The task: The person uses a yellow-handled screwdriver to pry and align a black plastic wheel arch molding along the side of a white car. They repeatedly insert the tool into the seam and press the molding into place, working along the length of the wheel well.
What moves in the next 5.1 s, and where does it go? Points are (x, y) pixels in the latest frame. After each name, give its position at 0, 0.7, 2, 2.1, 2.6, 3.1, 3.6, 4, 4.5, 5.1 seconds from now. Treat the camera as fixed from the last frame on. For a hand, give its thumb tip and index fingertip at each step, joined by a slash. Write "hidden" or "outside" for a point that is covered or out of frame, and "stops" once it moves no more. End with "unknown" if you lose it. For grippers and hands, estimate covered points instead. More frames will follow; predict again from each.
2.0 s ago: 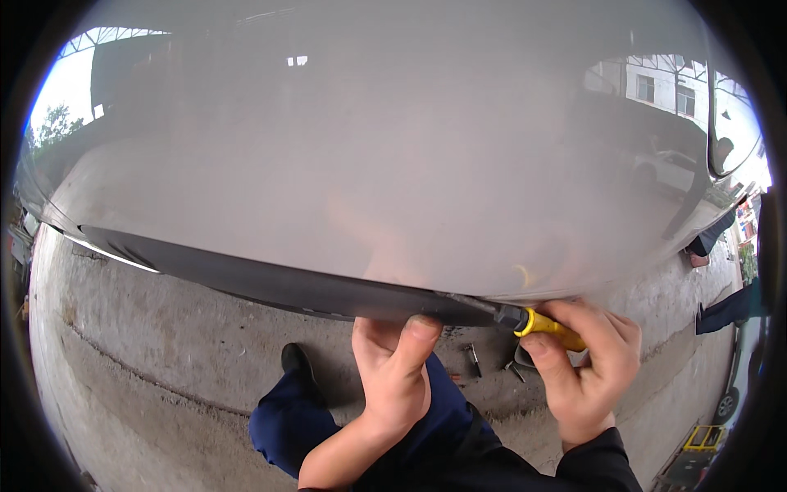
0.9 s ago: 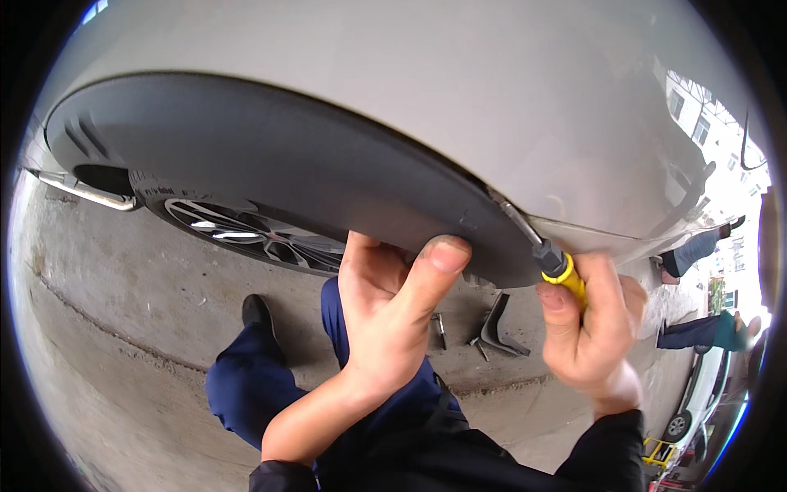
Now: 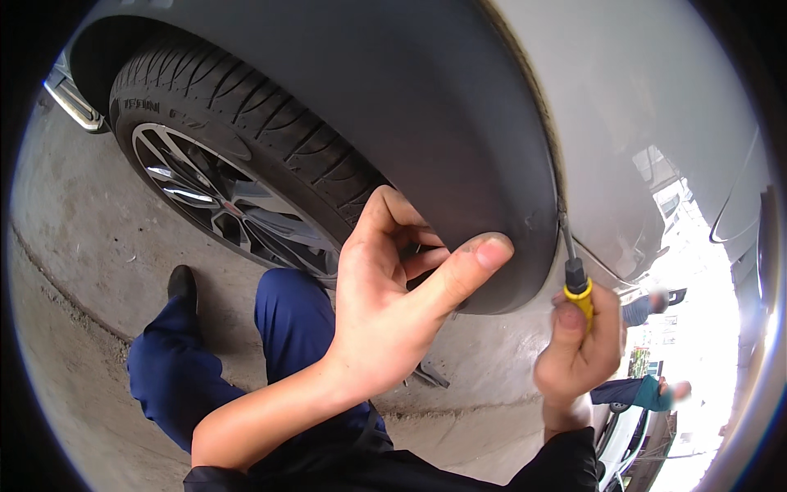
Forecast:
yellow-handled screwdriver: (575, 278) (530, 295) (525, 313) (559, 313) (582, 310) (588, 278) (597, 275) (682, 269) (569, 271) (537, 290)
black plastic wheel arch molding: (400, 86) (382, 68) (348, 106) (342, 111) (377, 103) (360, 101) (327, 121) (322, 83) (315, 119) (290, 152)
left hand: (502, 243)/(447, 215) (500, 249)/(448, 220) (456, 251)/(439, 213) (447, 245)/(437, 205) (428, 230)/(443, 197) (455, 215)/(450, 196) (431, 224)/(431, 208) (460, 228)/(428, 192) (427, 227)/(414, 198) (437, 256)/(405, 194)
right hand: (552, 305)/(566, 288) (519, 320)/(491, 311) (510, 333)/(531, 295) (535, 335)/(555, 298) (579, 330)/(581, 287) (568, 286)/(578, 256) (594, 294)/(604, 257) (677, 245)/(684, 223) (576, 298)/(595, 289) (536, 333)/(565, 287)

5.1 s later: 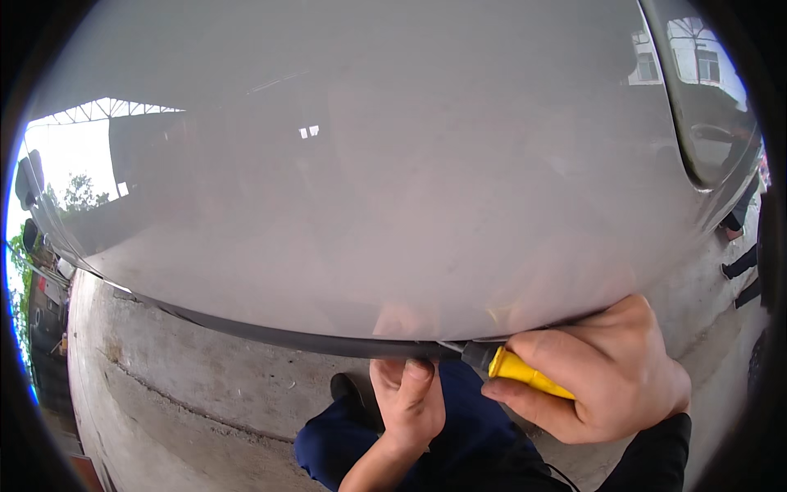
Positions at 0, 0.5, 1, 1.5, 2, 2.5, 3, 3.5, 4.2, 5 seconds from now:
yellow-handled screwdriver: (497, 362) (499, 365) (486, 368) (479, 371) (481, 373) (484, 378) (486, 380) (492, 381) (495, 383) (486, 386)
black plastic wheel arch molding: (320, 344) (331, 337) (329, 341) (329, 343) (337, 339) (337, 343) (334, 343) (331, 338) (340, 335) (331, 335)
left hand: (420, 362)/(408, 313) (412, 358)/(413, 309) (423, 360)/(408, 317) (399, 384)/(368, 359) (360, 384)/(342, 381) (340, 361)/(296, 344) (391, 393)/(367, 375) (361, 360)/(378, 306) (417, 387)/(390, 360) (406, 372)/(390, 329)
right hand: (511, 391)/(525, 349) (500, 381)/(531, 362) (484, 399)/(515, 350) (475, 404)/(509, 352) (485, 404)/(506, 343) (487, 411)/(509, 350) (488, 406)/(515, 347) (485, 409)/(519, 362) stops

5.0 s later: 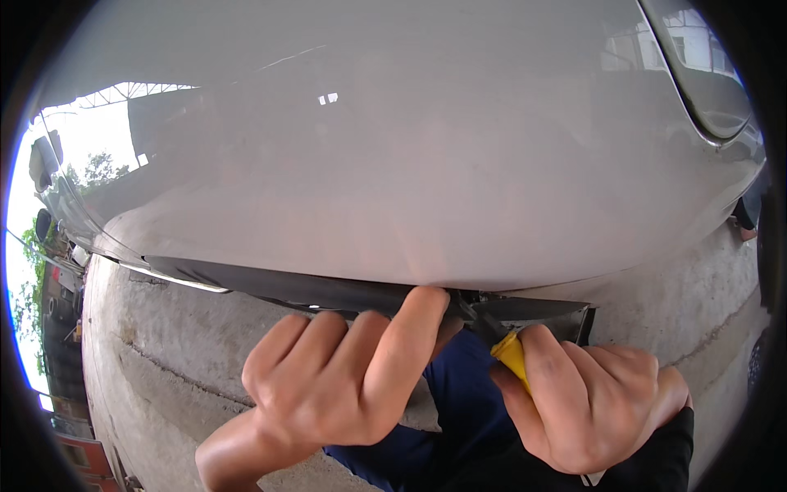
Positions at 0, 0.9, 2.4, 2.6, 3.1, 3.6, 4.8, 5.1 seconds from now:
yellow-handled screwdriver: (503, 344) (501, 339) (503, 343) (500, 340) (491, 336) (484, 341) (500, 335) (506, 326)
black plastic wheel arch molding: (350, 294) (352, 290) (360, 297) (359, 290) (361, 282) (349, 284) (374, 297) (347, 288)
left hand: (423, 331)/(410, 279) (408, 318)/(403, 278) (424, 343)/(447, 301) (450, 328)/(468, 287) (397, 341)/(437, 298) (375, 338)/(401, 293) (321, 330)/(292, 330) (459, 326)/(460, 316)
right hand: (503, 370)/(534, 323) (506, 371)/(534, 324) (511, 368)/(535, 327) (507, 367)/(536, 325) (510, 370)/(536, 326) (507, 370)/(532, 324) (492, 365)/(532, 313) (520, 357)/(541, 315)

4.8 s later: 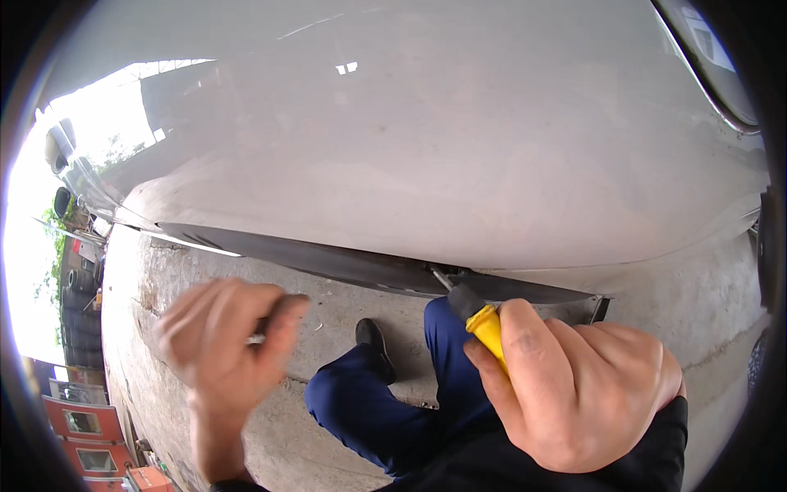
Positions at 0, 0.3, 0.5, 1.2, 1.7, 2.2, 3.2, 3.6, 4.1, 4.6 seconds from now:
yellow-handled screwdriver: (480, 317) (490, 309) (497, 300) (525, 296) (509, 303) (529, 299) (547, 313) (538, 344) (593, 358) (569, 318)
black plastic wheel arch molding: (363, 267) (344, 256) (342, 249) (348, 255) (349, 249) (338, 226) (337, 247) (366, 259) (366, 259) (373, 255)
left hand: (309, 295)/(284, 294) (450, 303)/(456, 292) (474, 279)/(470, 267) (493, 289)/(484, 274) (490, 292)/(481, 277) (502, 289)/(495, 260) (498, 292)/(489, 274) (471, 387)/(460, 342) (453, 339)/(455, 337) (454, 309)/(438, 273)
right hand: (471, 347)/(513, 299) (503, 343)/(526, 302) (523, 337)/(535, 296) (530, 324)/(536, 282) (522, 323)/(545, 319) (489, 293)/(535, 324) (510, 312)/(554, 327) (553, 358)/(554, 369) (571, 378)/(585, 356) (573, 336)/(559, 293)

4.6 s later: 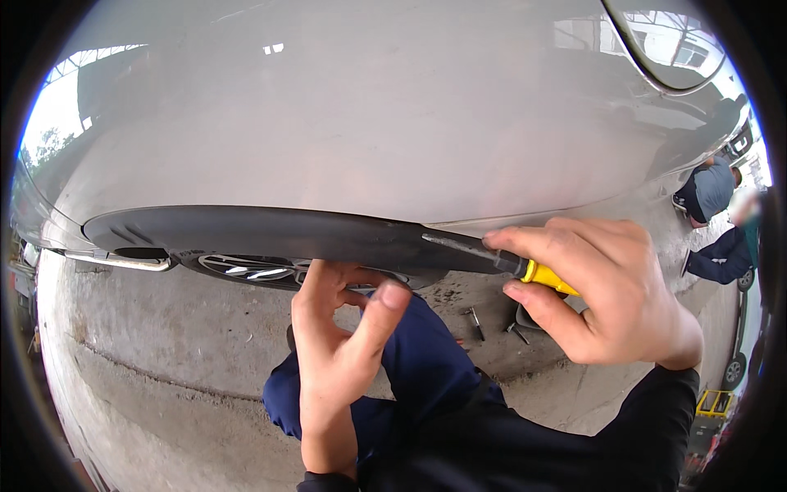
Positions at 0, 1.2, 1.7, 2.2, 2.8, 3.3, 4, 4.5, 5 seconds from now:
yellow-handled screwdriver: (521, 268) (500, 265) (477, 258) (452, 254) (385, 264) (366, 262) (325, 243) (314, 247) (310, 243)
black plastic wheel arch molding: (307, 234) (272, 250) (273, 239) (271, 240) (263, 255) (264, 253) (256, 247) stops
left hand: (399, 280)/(375, 249) (423, 260)/(402, 238) (425, 249)/(403, 227) (424, 257)/(398, 239) (399, 263)/(366, 234) (405, 269)/(378, 240) (389, 259)/(375, 262) (388, 256)/(374, 268) (392, 249)/(367, 230)
right hand: (528, 286)/(509, 244) (487, 280)/(499, 238) (489, 270)/(505, 234) (478, 278)/(493, 246) (417, 294)/(450, 266) (392, 298)/(441, 288) (359, 287)/(422, 283) (331, 284)/(400, 279) (335, 292)/(409, 287)

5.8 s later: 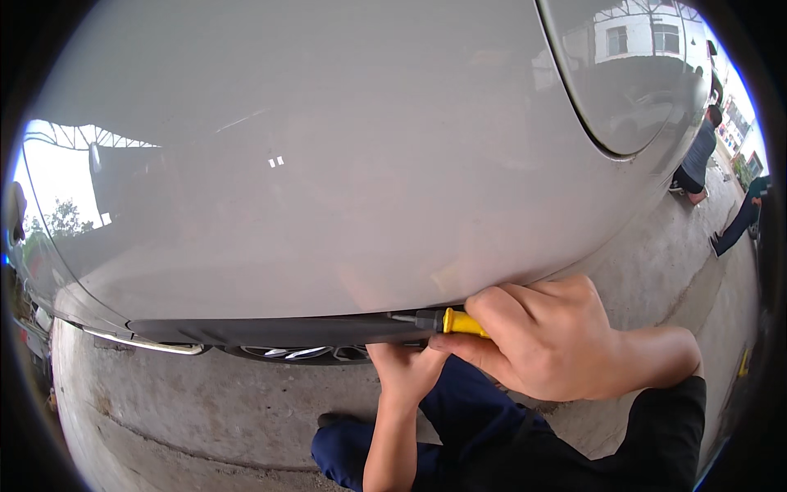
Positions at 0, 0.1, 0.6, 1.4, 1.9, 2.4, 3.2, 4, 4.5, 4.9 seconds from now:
yellow-handled screwdriver: (443, 321) (441, 322) (450, 322) (436, 319) (470, 317) (479, 311) (492, 356) (536, 331) (538, 349) (519, 304)
black plastic wheel arch molding: (320, 331) (322, 330) (321, 330) (305, 335) (305, 324) (310, 320) (296, 316) (329, 310) stops
left hand: (456, 323)/(424, 309) (455, 323)/(423, 308) (457, 324)/(423, 309) (462, 321)/(434, 309) (475, 315)/(452, 305) (474, 317)/(449, 308) (474, 315)/(458, 298) (444, 367)/(405, 361) (368, 428)/(361, 411) (366, 362)/(346, 342)
right hand: (458, 343)/(489, 312) (453, 344)/(485, 313) (438, 345)/(483, 325) (449, 346)/(468, 298) (481, 343)/(487, 304) (466, 333)/(497, 308) (449, 373)/(473, 329) (514, 345)/(521, 309) (538, 364)/(538, 339) (548, 307)/(529, 291)

